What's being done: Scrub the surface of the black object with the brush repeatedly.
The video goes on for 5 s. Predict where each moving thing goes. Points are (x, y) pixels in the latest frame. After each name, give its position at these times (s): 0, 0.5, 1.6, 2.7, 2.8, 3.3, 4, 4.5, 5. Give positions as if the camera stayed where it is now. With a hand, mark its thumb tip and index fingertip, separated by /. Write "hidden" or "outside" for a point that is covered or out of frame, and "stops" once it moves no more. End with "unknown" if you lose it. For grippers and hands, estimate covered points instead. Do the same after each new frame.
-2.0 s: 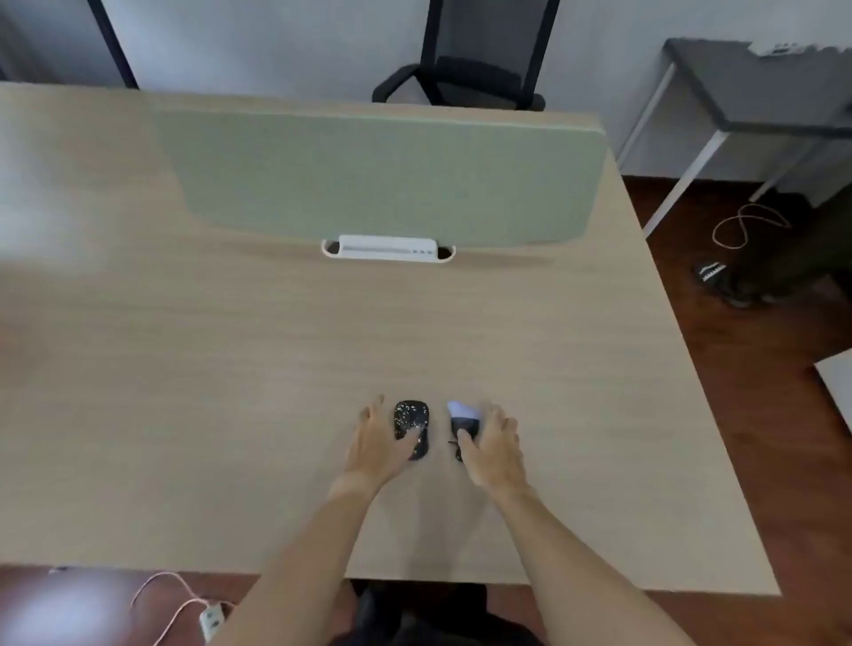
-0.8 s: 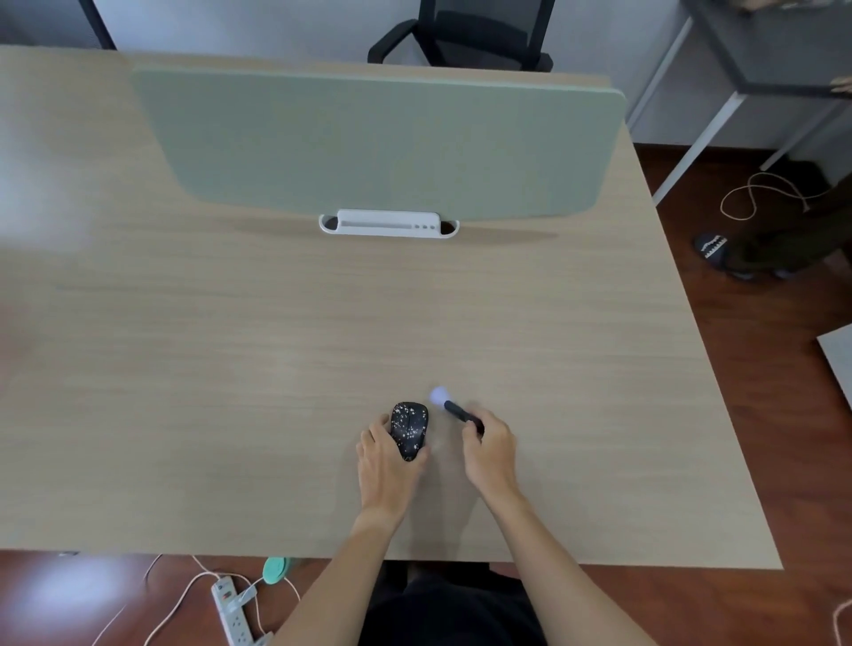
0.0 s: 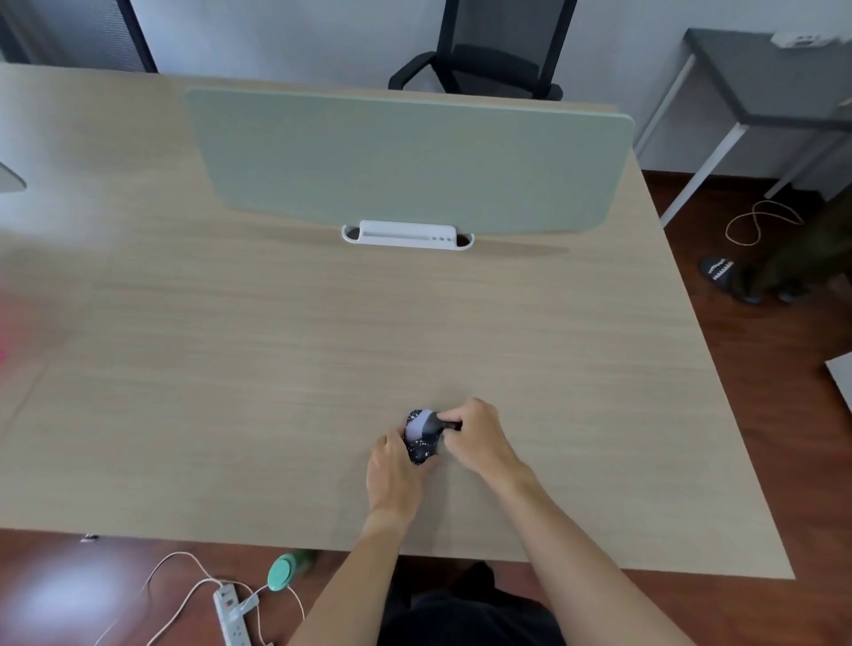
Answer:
black computer mouse: (419, 440) (420, 440) (424, 431) (425, 430) (423, 428) (425, 427) (424, 413) (424, 410) (422, 419)
black brush with lavender bristles: (434, 425) (435, 427) (457, 422) (435, 406) (442, 397) (442, 392) (457, 402) (455, 399) (450, 407)
left hand: (438, 454)/(411, 439) (439, 452)/(408, 439) (439, 455)/(399, 417) (442, 455)/(411, 435) (440, 456)/(410, 436) (443, 453)/(410, 434) (438, 446)/(413, 424) (448, 448)/(407, 397) (412, 451)/(430, 398)
right hand: (463, 439)/(453, 435) (465, 440)/(444, 448) (486, 432)/(488, 421) (460, 401)/(447, 410) (464, 390)/(454, 398) (463, 381)/(451, 386) (481, 397)/(467, 397) (479, 394)/(470, 403) (473, 402)/(463, 408)

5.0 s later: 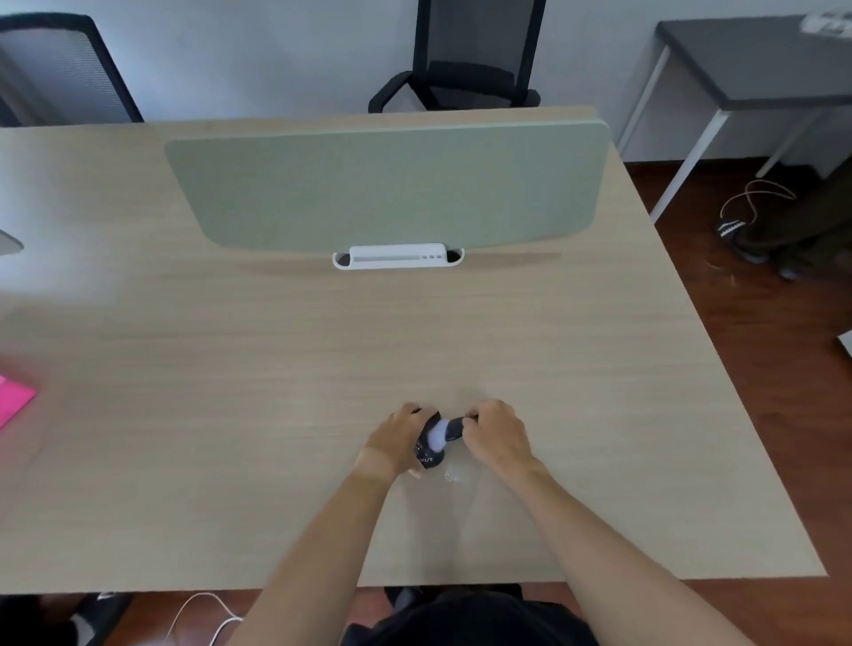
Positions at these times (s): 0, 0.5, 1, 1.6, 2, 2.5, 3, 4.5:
black brush with lavender bristles: (454, 429) (446, 429) (439, 432) (467, 432) (439, 435) (451, 429) (459, 420) (457, 407)
left hand: (420, 477)/(434, 420) (399, 440)/(430, 412) (403, 437)/(421, 417) (411, 449)/(410, 428) (412, 450)/(410, 428) (416, 456)/(408, 438) (413, 454)/(406, 434) (401, 444)/(412, 423)
right hand: (476, 422)/(468, 428) (464, 427)/(456, 433) (456, 429)/(446, 433) (488, 437)/(480, 440) (459, 440)/(446, 434) (476, 433)/(463, 434) (484, 430)/(477, 435) (476, 396)/(470, 404)

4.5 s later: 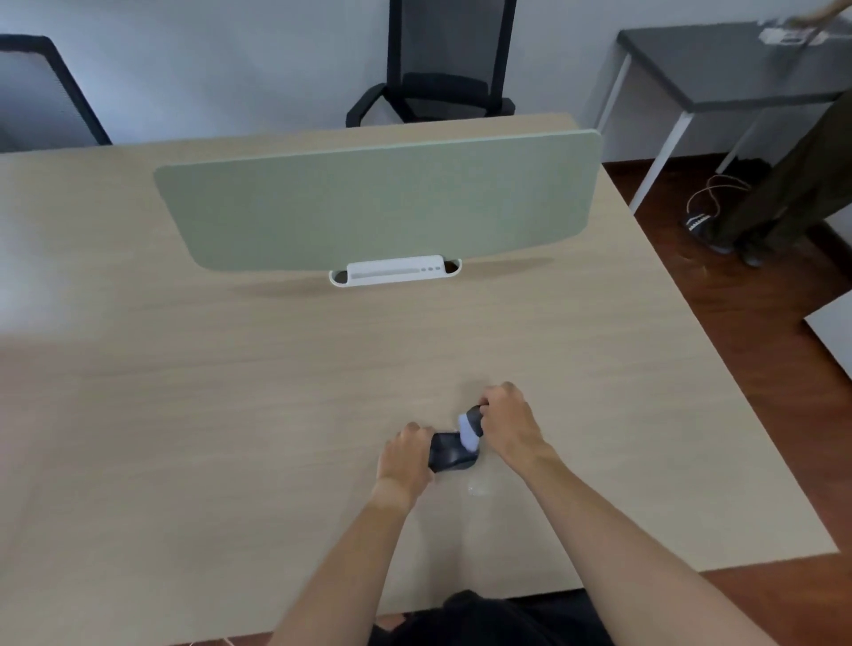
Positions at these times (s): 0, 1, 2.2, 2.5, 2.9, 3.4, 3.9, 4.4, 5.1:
black brush with lavender bristles: (477, 421) (465, 425) (472, 409) (444, 417) (436, 413) (443, 420) (452, 411) (481, 402) (463, 404)
left hand: (421, 464)/(430, 441) (474, 468)/(421, 441) (472, 466)/(405, 421) (475, 455)/(405, 419) (469, 465)/(404, 417) (469, 464)/(399, 414) (473, 465)/(406, 414) (464, 466)/(411, 417) (465, 467)/(435, 445)
right hand: (494, 408)/(489, 416) (482, 419)/(493, 429) (479, 403)/(480, 406) (452, 411)/(457, 415) (442, 408)/(447, 411) (445, 415)/(454, 417) (460, 407)/(465, 407) (488, 396)/(489, 400) (468, 409)/(475, 407)

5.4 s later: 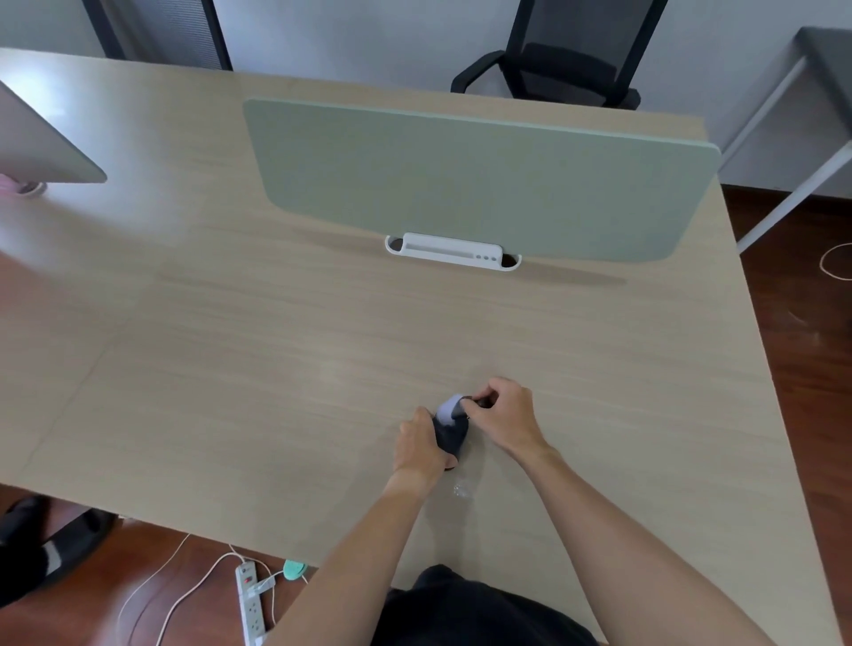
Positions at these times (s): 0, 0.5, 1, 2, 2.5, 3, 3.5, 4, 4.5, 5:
black brush with lavender bristles: (465, 406) (484, 417) (493, 415) (483, 453) (469, 460) (466, 434) (471, 426) (493, 424) (488, 418) (484, 418)
left hand: (455, 463)/(435, 431) (452, 464)/(436, 433) (454, 462)/(437, 426) (420, 440)/(445, 415) (425, 448)/(442, 429) (450, 451)/(445, 409) (448, 453)/(440, 418) (439, 462)/(430, 416) (419, 454)/(432, 405) (414, 457)/(432, 410)
right hand: (470, 406)/(478, 410) (486, 421)/(497, 427) (501, 419)/(507, 427) (499, 454)/(501, 457) (488, 460)/(488, 460) (483, 438)/(484, 440) (488, 424)/(486, 424) (504, 415)/(498, 420) stops

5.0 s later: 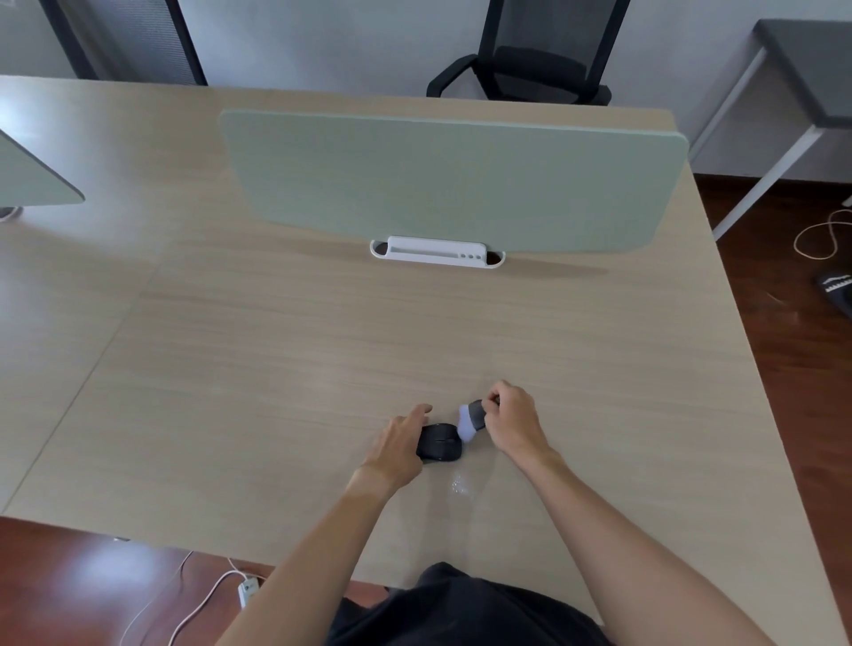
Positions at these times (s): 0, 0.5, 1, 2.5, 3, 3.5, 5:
black computer mouse: (437, 442) (430, 442) (427, 448) (439, 425) (438, 427) (439, 427) (433, 433)
black brush with lavender bristles: (478, 414) (478, 427) (463, 426) (462, 416) (459, 422) (461, 422) (434, 422)
left hand: (411, 458)/(426, 410) (433, 456)/(411, 416) (425, 468)/(406, 416) (448, 453)/(435, 409) (440, 456)/(428, 414) (438, 457)/(426, 414) (438, 459)/(418, 422)
right hand: (494, 405)/(489, 411) (490, 414)/(490, 422) (476, 414)/(472, 420) (477, 410)/(476, 411) (472, 418)/(470, 418) (474, 412)/(473, 414) (437, 417)/(442, 415)

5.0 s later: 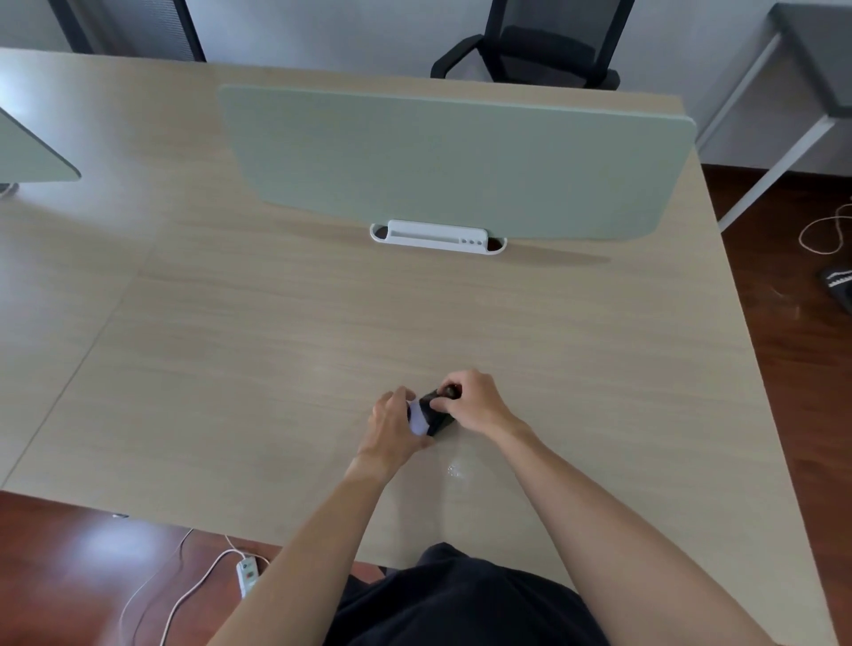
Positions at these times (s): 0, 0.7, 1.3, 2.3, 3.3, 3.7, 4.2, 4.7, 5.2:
black computer mouse: (430, 417) (433, 414) (435, 413) (435, 413) (447, 412) (441, 414) (432, 416) stops
black brush with lavender bristles: (431, 406) (457, 384) (483, 384) (458, 381) (450, 385) (481, 387) (479, 391) (465, 409) (462, 416)
left hand: (434, 442)/(415, 406) (431, 437)/(408, 386) (429, 442)/(415, 401) (428, 438)/(412, 406) (459, 420)/(425, 400) (448, 423)/(420, 386) (439, 439)/(410, 377) (440, 444)/(413, 378) (427, 456)/(421, 376)
right hand: (434, 401)/(439, 399) (462, 377)/(466, 382) (491, 383)/(491, 384) (466, 375)/(468, 380) (459, 376)/(459, 382) (492, 383)/(491, 386) (489, 392)/(488, 398) (477, 406)/(473, 410) (475, 418)/(472, 419)

